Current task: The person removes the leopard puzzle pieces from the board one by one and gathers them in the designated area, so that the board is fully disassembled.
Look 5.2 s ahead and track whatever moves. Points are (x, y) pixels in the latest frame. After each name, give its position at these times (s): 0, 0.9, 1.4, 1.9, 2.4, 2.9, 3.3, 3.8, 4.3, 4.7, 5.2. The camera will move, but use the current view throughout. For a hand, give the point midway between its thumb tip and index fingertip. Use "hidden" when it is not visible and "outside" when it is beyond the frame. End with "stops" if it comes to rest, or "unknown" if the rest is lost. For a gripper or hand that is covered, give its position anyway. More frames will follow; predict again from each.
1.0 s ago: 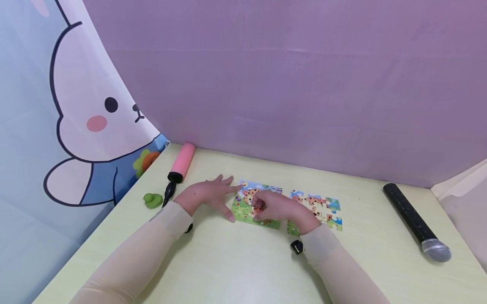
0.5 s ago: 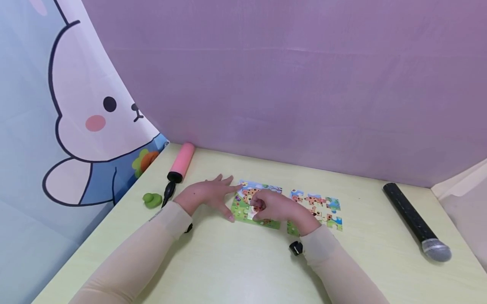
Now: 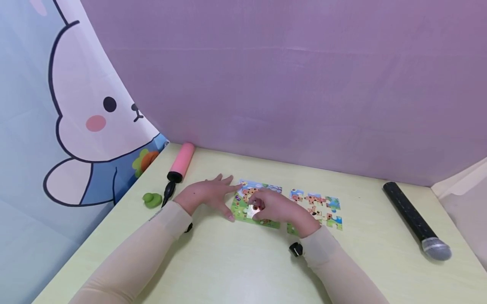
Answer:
leopard body puzzle piece: (258, 213) (258, 213) (270, 207) (292, 205) (311, 216) (317, 230) stops
right hand: (249, 213) (251, 206) (264, 198) (286, 199) (305, 212) (311, 227) (309, 225) (305, 209) (287, 202) (273, 201) (265, 209)

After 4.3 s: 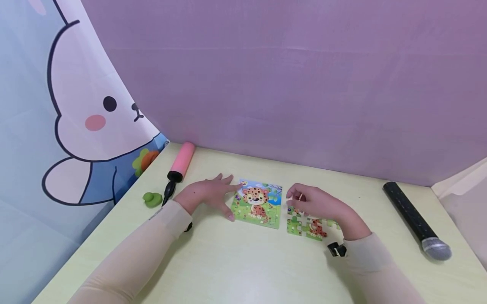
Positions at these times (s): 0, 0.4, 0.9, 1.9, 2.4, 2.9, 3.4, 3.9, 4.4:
green corner puzzle piece: (272, 218) (272, 218) (272, 218) (272, 219) (272, 217) (272, 216) (271, 211) (292, 207) (327, 206)
right hand: (287, 203) (273, 201) (265, 209) (267, 215) (266, 213) (267, 213) (266, 211) (287, 202) (318, 202)

